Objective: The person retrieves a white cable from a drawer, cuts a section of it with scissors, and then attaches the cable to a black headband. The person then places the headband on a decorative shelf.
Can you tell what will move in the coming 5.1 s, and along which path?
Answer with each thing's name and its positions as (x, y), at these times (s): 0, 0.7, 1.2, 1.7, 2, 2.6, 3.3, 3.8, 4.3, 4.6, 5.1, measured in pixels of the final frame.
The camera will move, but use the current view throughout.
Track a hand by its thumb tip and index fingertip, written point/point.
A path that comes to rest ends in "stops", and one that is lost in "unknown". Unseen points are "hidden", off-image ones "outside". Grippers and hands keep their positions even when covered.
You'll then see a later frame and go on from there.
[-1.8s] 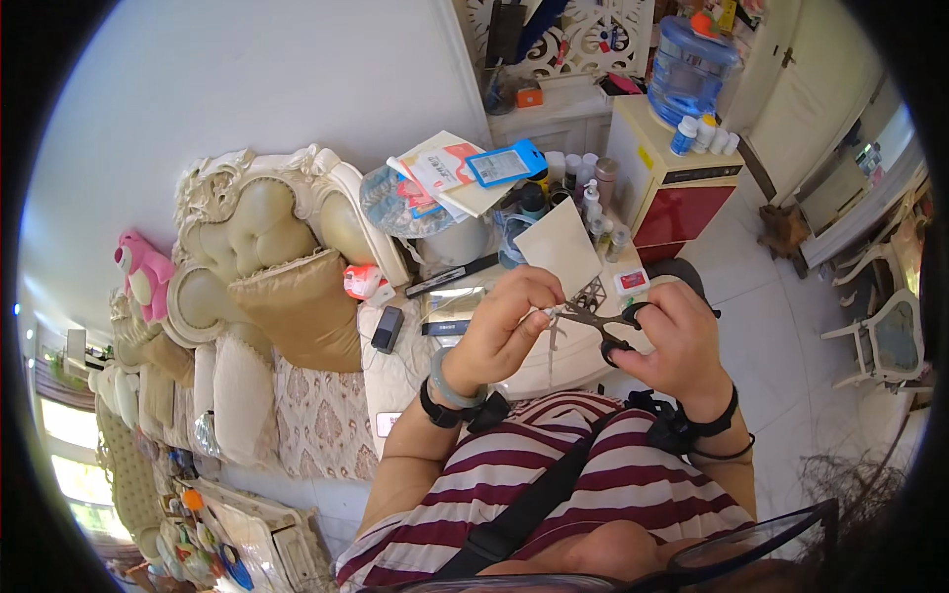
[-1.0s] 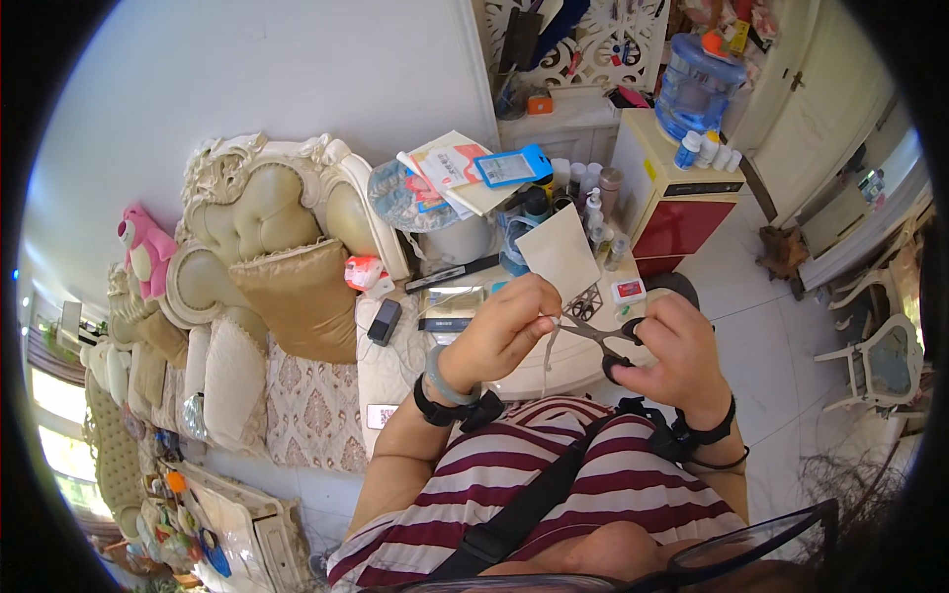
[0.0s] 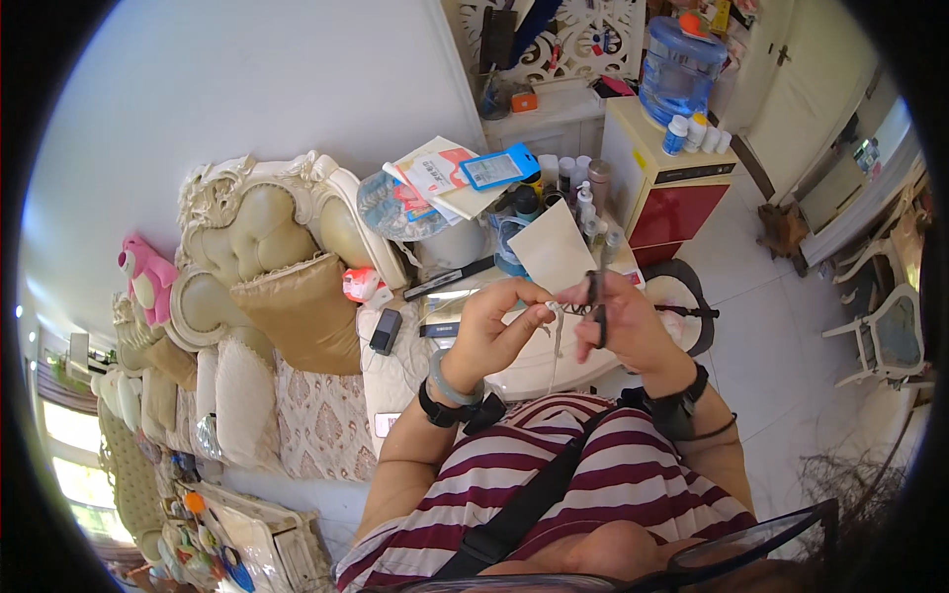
black-handled scissors: (599, 294) (555, 310) (585, 291) (572, 298) (570, 304) (571, 314) (569, 293) (570, 292) (574, 286) (581, 281) (572, 304)
flat white cable: (558, 326) (542, 330) (531, 274) (515, 273) (514, 272) (519, 276) (515, 279) (522, 278) (526, 279) (529, 289) (520, 316)
left hand: (545, 310)/(546, 305) (543, 319)/(548, 306) (524, 278)/(523, 277) (510, 276)/(508, 279) (513, 281)/(507, 285) (516, 283)/(514, 283) (518, 282)/(513, 285) (524, 287)/(521, 290) (527, 287)/(527, 290) (529, 284)/(543, 286) (518, 298)/(527, 300)
right hand: (581, 332)/(589, 309) (549, 344)/(553, 308) (567, 329)/(577, 298) (587, 330)/(610, 301) (584, 333)/(608, 313) (567, 348)/(587, 340) (585, 325)/(609, 307) (585, 317)/(608, 297) (581, 315)/(605, 294) (592, 301)/(614, 275) (581, 323)/(598, 292)

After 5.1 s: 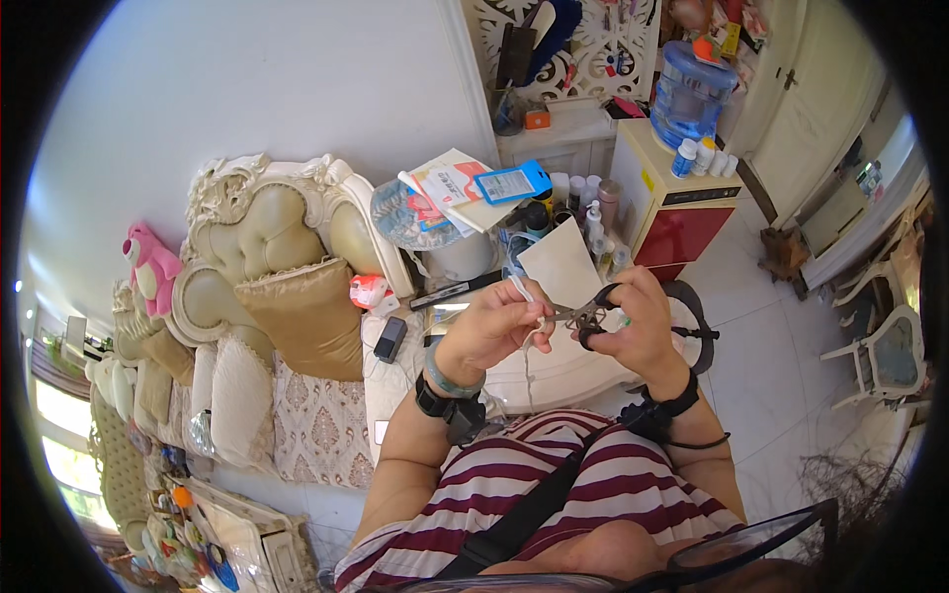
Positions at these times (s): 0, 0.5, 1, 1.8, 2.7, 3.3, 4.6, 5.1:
black-handled scissors: (583, 314) (584, 315) (590, 292) (586, 290) (577, 307) (583, 314) (592, 311) (579, 317)
flat white cable: (534, 323) (526, 330) (539, 309) (573, 325) (570, 328) (534, 298) (542, 297) (540, 304)
left hand: (533, 305)/(541, 308) (530, 317)/(541, 308) (541, 288)/(548, 284) (561, 310)/(561, 301) (563, 321)/(565, 307) (538, 299)/(528, 296) (549, 303)/(533, 300) (536, 292)/(522, 277)
right hand: (590, 334)/(608, 303) (596, 333)/(617, 305) (596, 316)/(620, 291) (577, 317)/(575, 288) (580, 329)/(580, 302) (601, 342)/(624, 320) (605, 337)/(629, 325) (576, 346)/(605, 341)

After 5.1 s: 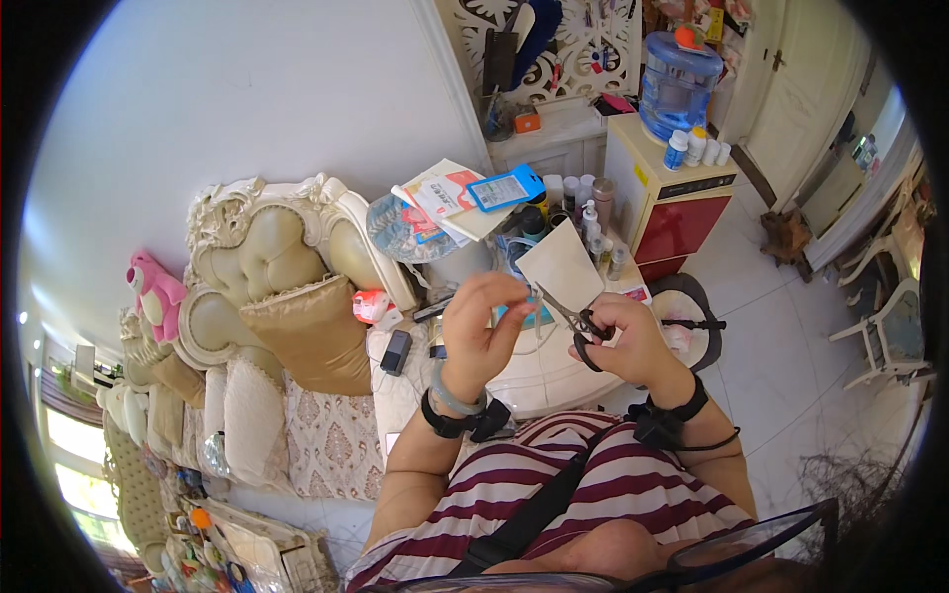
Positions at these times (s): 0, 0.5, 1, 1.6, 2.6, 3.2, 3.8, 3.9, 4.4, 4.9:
black-handled scissors: (577, 322) (576, 331) (572, 330) (578, 295) (569, 306) (572, 325) (568, 326) (566, 326) (569, 305) (581, 320)
left hand: (531, 303)/(517, 290) (519, 313)/(525, 307) (534, 306)/(529, 282) (540, 294)/(538, 276) (525, 293)/(527, 292) (533, 304)/(529, 298) (534, 294)/(534, 293) (532, 293)/(532, 292) (538, 287)/(535, 272) (538, 293)/(536, 310)
right hand: (576, 350)/(603, 343) (572, 365)/(597, 358) (569, 366)/(597, 357) (589, 320)/(614, 293) (576, 321)/(607, 293) (561, 357)/(580, 344) (553, 351)/(570, 347) (552, 350)/(569, 347) (558, 344)/(583, 319) (572, 344)/(571, 340)

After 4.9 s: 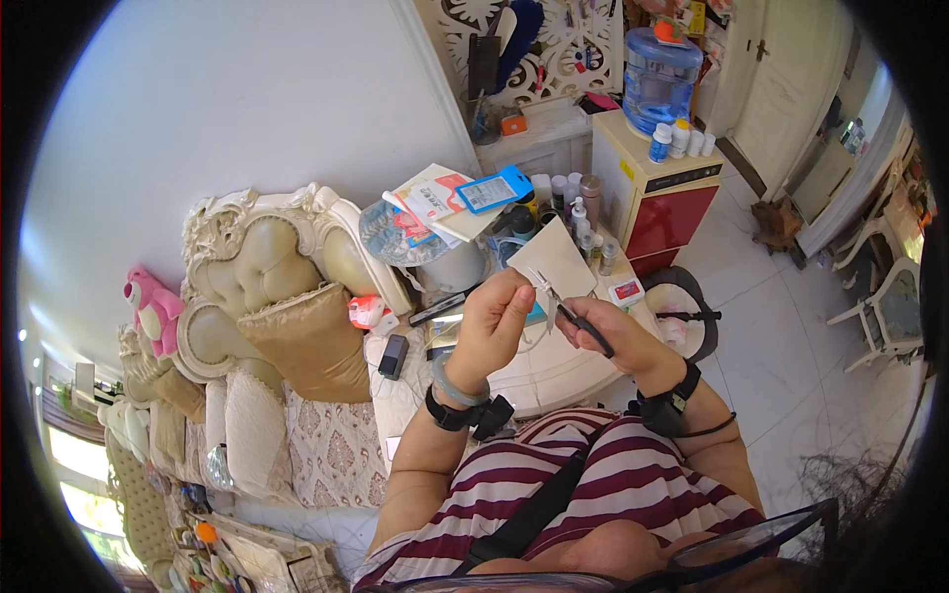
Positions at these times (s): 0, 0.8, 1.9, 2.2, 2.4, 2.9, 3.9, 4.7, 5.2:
black-handled scissors: (572, 314) (573, 323) (571, 325) (569, 322) (570, 336) (588, 288) (565, 310) (553, 307) (544, 314)
flat white cable: (546, 308) (546, 323) (538, 320) (533, 308) (524, 313) (552, 317) (549, 337) stops
left hand: (528, 289)/(528, 306) (536, 302)/(537, 296) (536, 291)/(526, 285) (524, 286)/(520, 277) (517, 287)/(512, 281) (542, 310)/(545, 309) (548, 325)/(547, 313) (539, 330)/(539, 322) (527, 328)/(544, 313)
right hand: (565, 338)/(564, 334) (565, 358)/(572, 338) (561, 347)/(580, 349) (567, 335)/(580, 358) (569, 360)/(581, 362) (572, 314)/(567, 280) (567, 328)/(561, 304) (555, 331)/(548, 313) (559, 330)/(555, 309)

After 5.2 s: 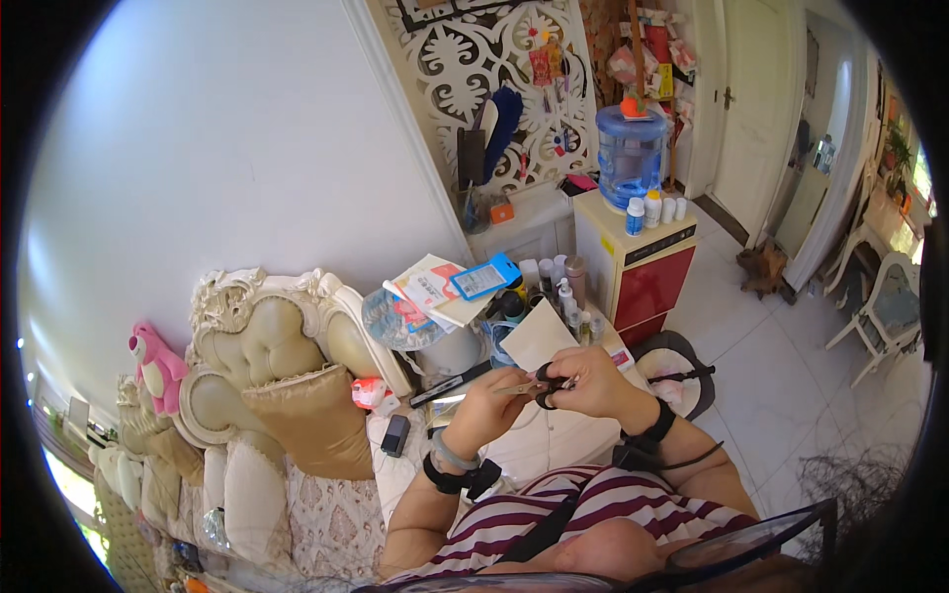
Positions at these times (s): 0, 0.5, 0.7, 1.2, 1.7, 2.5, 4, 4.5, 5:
black-handled scissors: (537, 387) (544, 388) (545, 383) (548, 382) (554, 372) (559, 368) (578, 381) stops
flat white cable: (537, 409) (544, 412) (541, 415) (545, 415) (545, 411) (550, 405) (498, 451) (535, 441) (595, 430)
left hand: (522, 401)/(537, 386) (531, 402)/(538, 390) (536, 404)/(535, 396) (539, 406)/(535, 400) (539, 401)/(537, 397) (545, 391)/(540, 387) (490, 452)/(489, 451) (528, 437)/(528, 431) (584, 436)/(587, 429)
right hand: (551, 400)/(547, 381) (554, 406)/(547, 390) (549, 404)/(540, 391) (552, 400)/(540, 385) (549, 401)/(535, 381) (553, 392)/(544, 375) (565, 404)/(567, 407) (535, 432)/(537, 433) (598, 422)/(594, 419)

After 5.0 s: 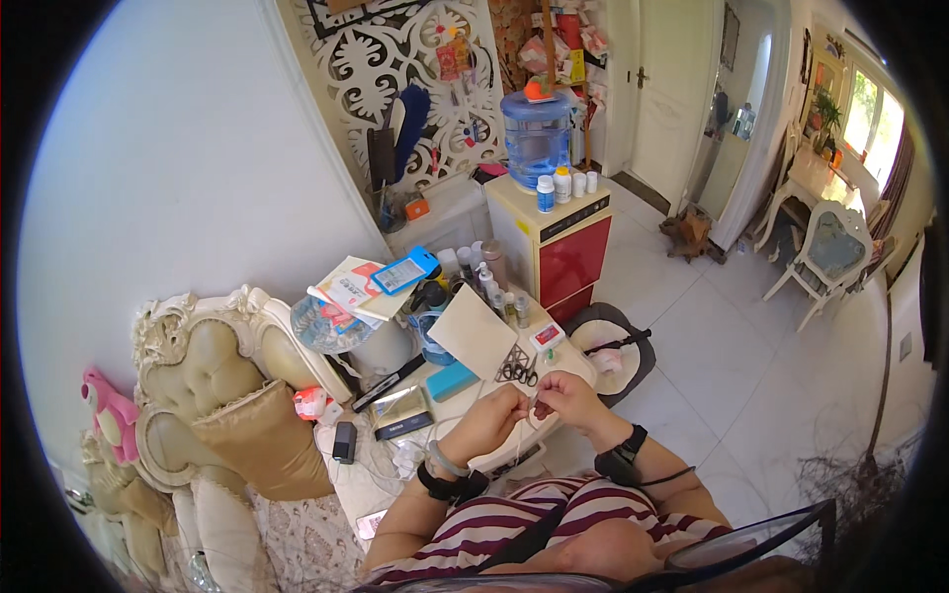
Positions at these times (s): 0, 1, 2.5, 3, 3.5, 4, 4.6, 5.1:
flat white cable: (534, 409) (736, 348) (749, 176) (688, 175) (640, 164) (587, 167) (542, 158) (517, 143)
left hand: (523, 416)/(524, 409) (735, 321)/(738, 318) (694, 231)/(696, 243) (632, 204)/(635, 213) (617, 164)/(621, 175) (585, 162)/(589, 168) (544, 162)/(540, 161) (491, 128)/(482, 126)
right hand: (536, 401)/(531, 399) (730, 389)/(715, 382) (802, 108)/(796, 98) (747, 140)/(745, 136) (658, 138)/(648, 128) (584, 166)/(585, 176) (543, 153)/(546, 160) (514, 137)/(518, 141)

